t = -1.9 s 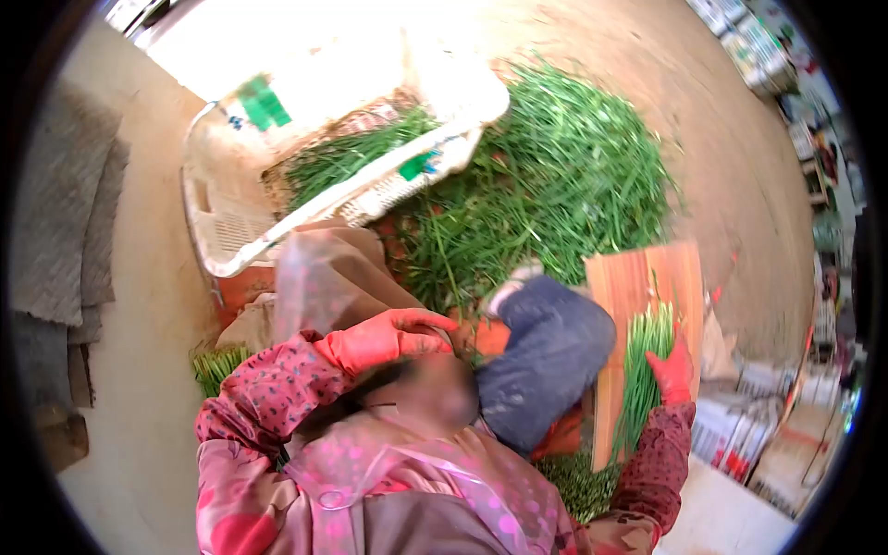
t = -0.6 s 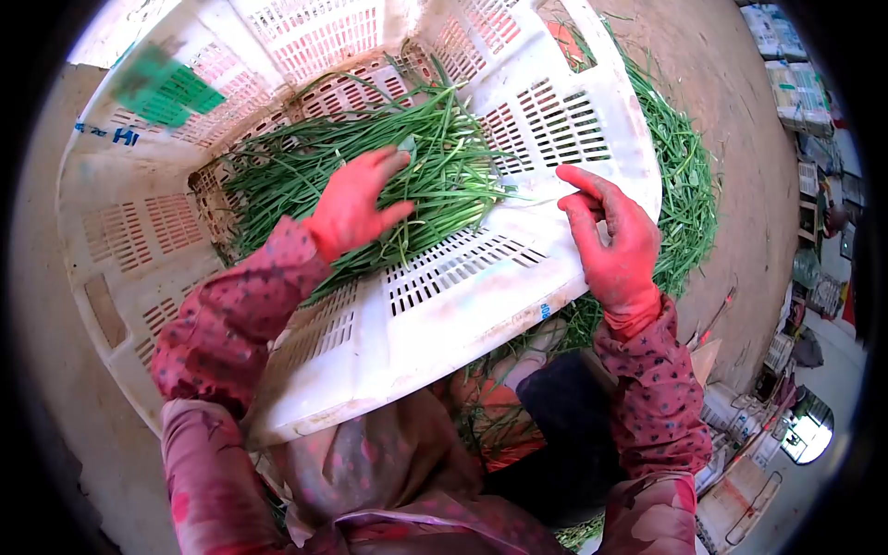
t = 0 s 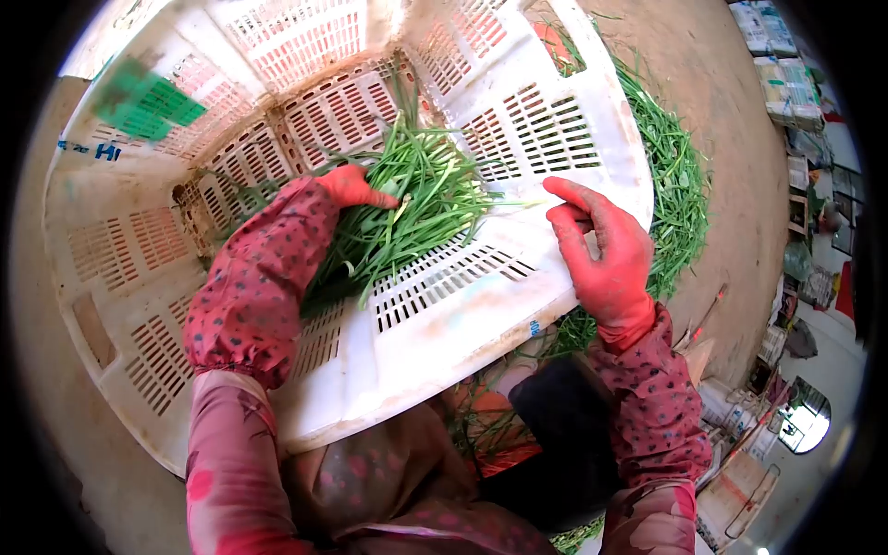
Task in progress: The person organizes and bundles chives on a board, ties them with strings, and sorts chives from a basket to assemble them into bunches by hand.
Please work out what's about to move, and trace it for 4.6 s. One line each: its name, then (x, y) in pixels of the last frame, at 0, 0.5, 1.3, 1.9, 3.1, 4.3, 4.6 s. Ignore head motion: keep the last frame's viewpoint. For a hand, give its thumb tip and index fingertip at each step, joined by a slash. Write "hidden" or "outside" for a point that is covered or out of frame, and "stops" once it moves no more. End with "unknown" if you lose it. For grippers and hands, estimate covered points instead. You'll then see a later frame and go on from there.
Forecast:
large bunch of green chives: (382, 215) (387, 207) (344, 203) (356, 209) (374, 205) (461, 536) (430, 495)
left hand: (395, 204)/(386, 190) (389, 203)/(376, 176) (375, 226)/(353, 204) (346, 145)/(328, 106) (360, 140)/(389, 148) (422, 551)/(488, 535) (367, 549)/(418, 503)
right hand: (561, 216)/(561, 185) (545, 227)/(548, 186) (329, 162)/(342, 152) (359, 123)/(360, 129) (355, 126)/(360, 122) outside outside

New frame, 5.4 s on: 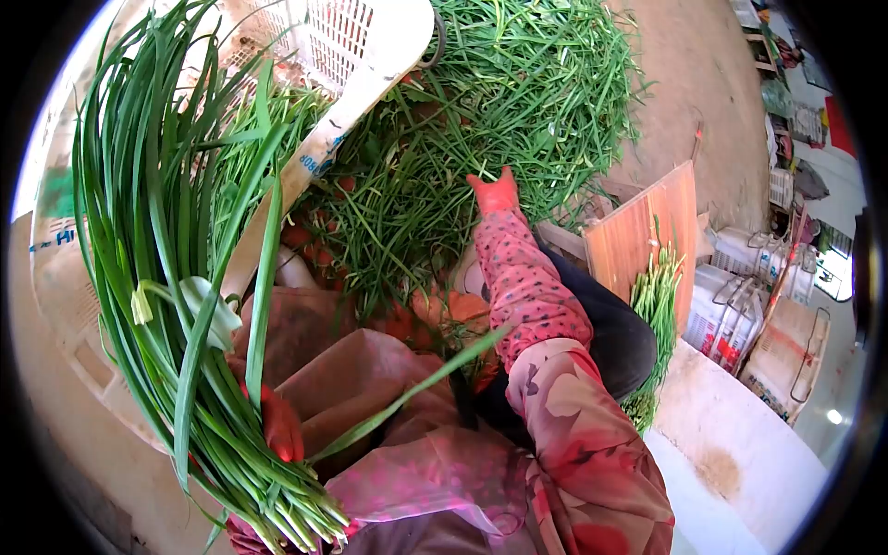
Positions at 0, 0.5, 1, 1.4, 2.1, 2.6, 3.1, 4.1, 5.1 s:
large bunch of green chives: (173, 298) (192, 375) (212, 450) (306, 526) (319, 519) (291, 433) (333, 443) outside (426, 252)
few loose chive stalks: hidden (498, 120) (648, 275) (490, 486) (451, 453) (748, 390) hidden hidden hidden
left hand: (172, 433)/(247, 365) (188, 475)/(252, 395) (196, 502)/(264, 423) outside/(353, 485) (282, 550)/(348, 482) (278, 478)/(317, 426) (306, 502)/(349, 455) outside (436, 311)/(430, 268)
right hand: (473, 176)/(508, 171) (542, 138)/(536, 135) (748, 225)/(739, 203) (485, 489)/(492, 457) (453, 457)/(459, 432) (807, 403)/(806, 392) (731, 358)/(736, 354) outside (431, 321)/(432, 258)

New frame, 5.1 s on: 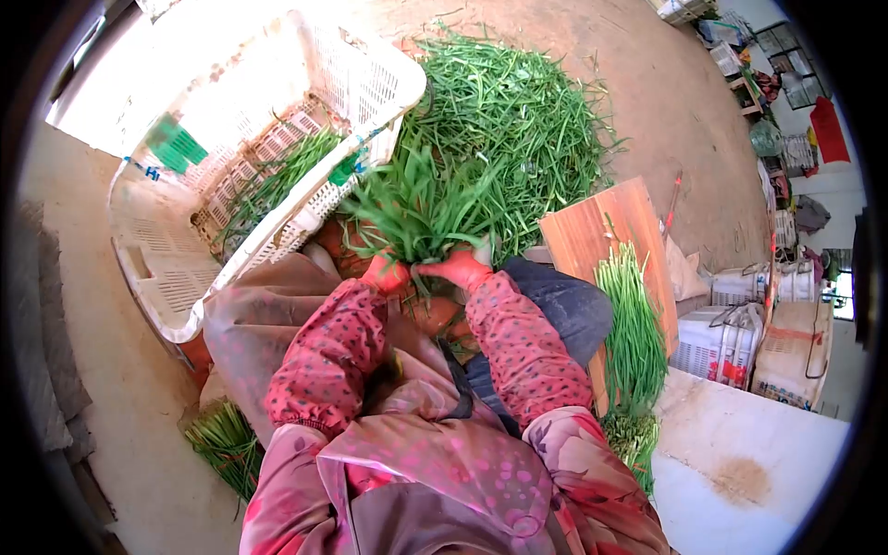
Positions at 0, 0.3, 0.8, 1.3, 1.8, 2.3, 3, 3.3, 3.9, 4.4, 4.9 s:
large bunch of green chives: (419, 222) (397, 204) (434, 222) (399, 293) (317, 379) (309, 406) (321, 405) (325, 397) (324, 398) (321, 399) (331, 396)
left hand: (424, 273)/(422, 239) (425, 260)/(429, 235) (406, 255)/(444, 289) (413, 299)/(427, 306) (321, 449)/(326, 436) (313, 501)/(322, 460) (320, 496)/(326, 465) (318, 490)/(320, 463) (317, 492)/(320, 462) (317, 485)/(320, 452) (321, 482)/(328, 450)
right hand: (418, 267)/(424, 231) (394, 243)/(407, 211) (416, 234)/(423, 222) (418, 381)/(387, 356) (369, 301)/(395, 241) (361, 342)/(378, 305) (357, 307)/(364, 295) (400, 264)/(396, 270) (424, 306)/(420, 314) (339, 317)/(342, 298) (422, 247)/(426, 242)

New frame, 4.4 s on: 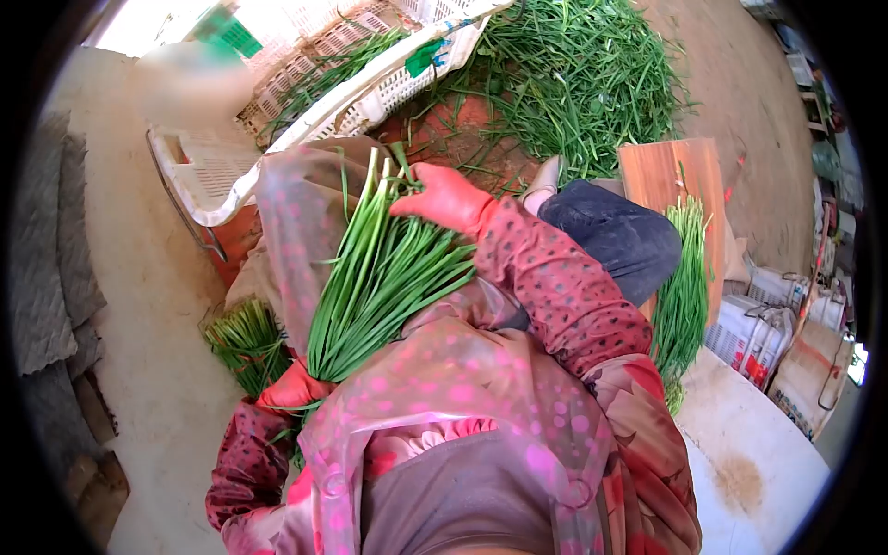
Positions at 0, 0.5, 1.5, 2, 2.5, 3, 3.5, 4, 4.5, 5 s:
large bunch of green chives: (368, 294) (381, 291) (363, 227) (361, 242) (372, 272) (379, 264) stops
left hand: (348, 393)/(357, 355) (353, 390)/(367, 353) (281, 302)/(302, 242) (295, 325)/(312, 269) (300, 332)/(327, 285) stops
right hand: (405, 203)/(408, 184) (499, 148)/(502, 145) (495, 155)/(481, 147) (468, 194)/(479, 193) (435, 204)/(446, 194) (536, 141)/(536, 114) (506, 120)/(511, 111) (417, 172)/(412, 184) (421, 179)/(427, 186) (407, 154)/(404, 133)

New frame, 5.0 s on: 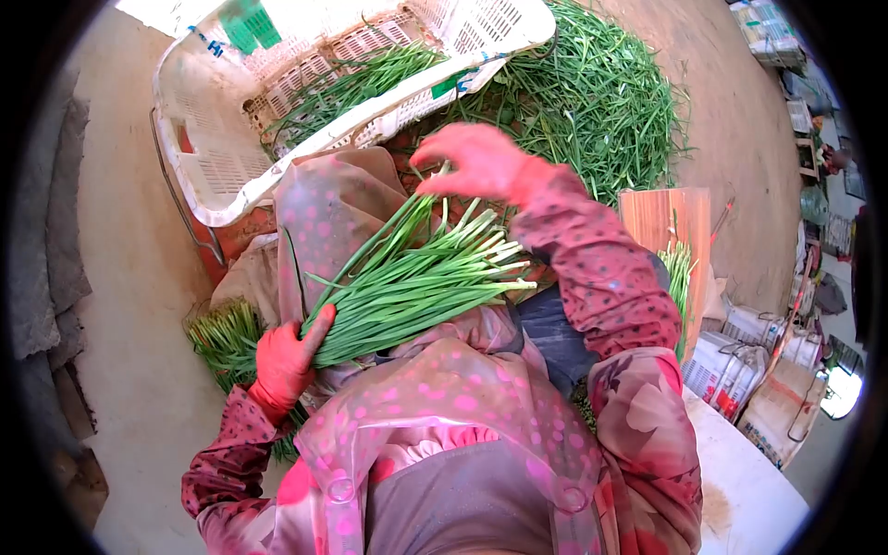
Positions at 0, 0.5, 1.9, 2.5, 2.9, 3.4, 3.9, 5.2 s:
large bunch of green chives: (388, 291) (389, 296) (387, 298) (393, 228) (429, 267) (409, 301) (454, 312) (445, 307)
left hand: (304, 350)/(333, 308) (305, 353)/(330, 307) (307, 358)/(333, 312) (364, 292)/(370, 267) (388, 375)/(395, 359) (346, 357)/(329, 302) (446, 323)/(458, 304) (429, 330)/(439, 318)
right hand: (431, 183)/(428, 159) (502, 196)/(509, 199) (430, 195)/(433, 183) (503, 243)/(509, 242) (461, 229)/(446, 235) (479, 183)/(425, 185) (547, 220)/(526, 212) (585, 140)/(592, 133)

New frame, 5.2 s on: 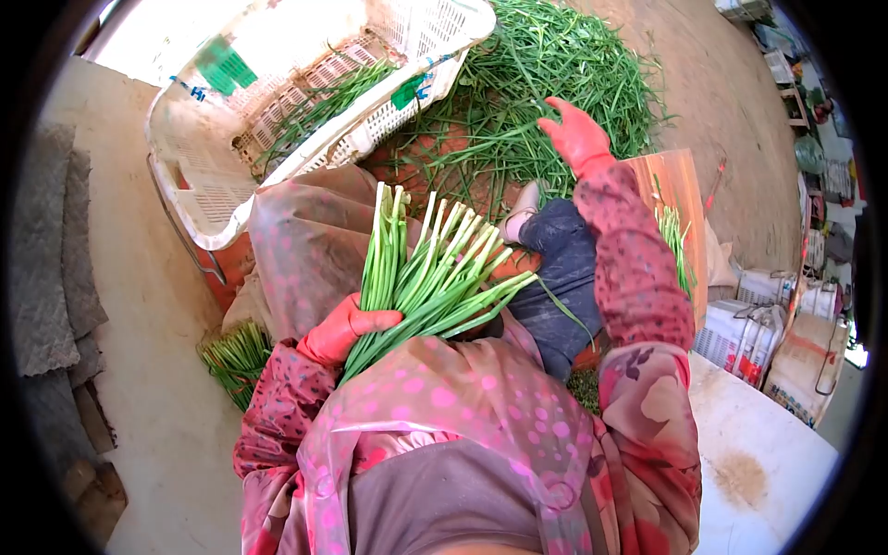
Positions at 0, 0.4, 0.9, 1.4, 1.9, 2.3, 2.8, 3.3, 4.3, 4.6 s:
left hand: (397, 313)/(412, 304) (395, 299)/(411, 300) (388, 290)/(412, 301) (400, 317)/(414, 294) (407, 329)/(422, 308) (403, 324)/(416, 303) unknown
right hand: (535, 117)/(543, 110) (398, 235)/(417, 224) (533, 92)/(539, 95) (449, 239)/(442, 231) (419, 213)/(411, 205) (518, 154)/(515, 152) (573, 248)/(563, 254) (474, 256)/(474, 248) (431, 210)/(433, 194) (428, 228)/(433, 220)

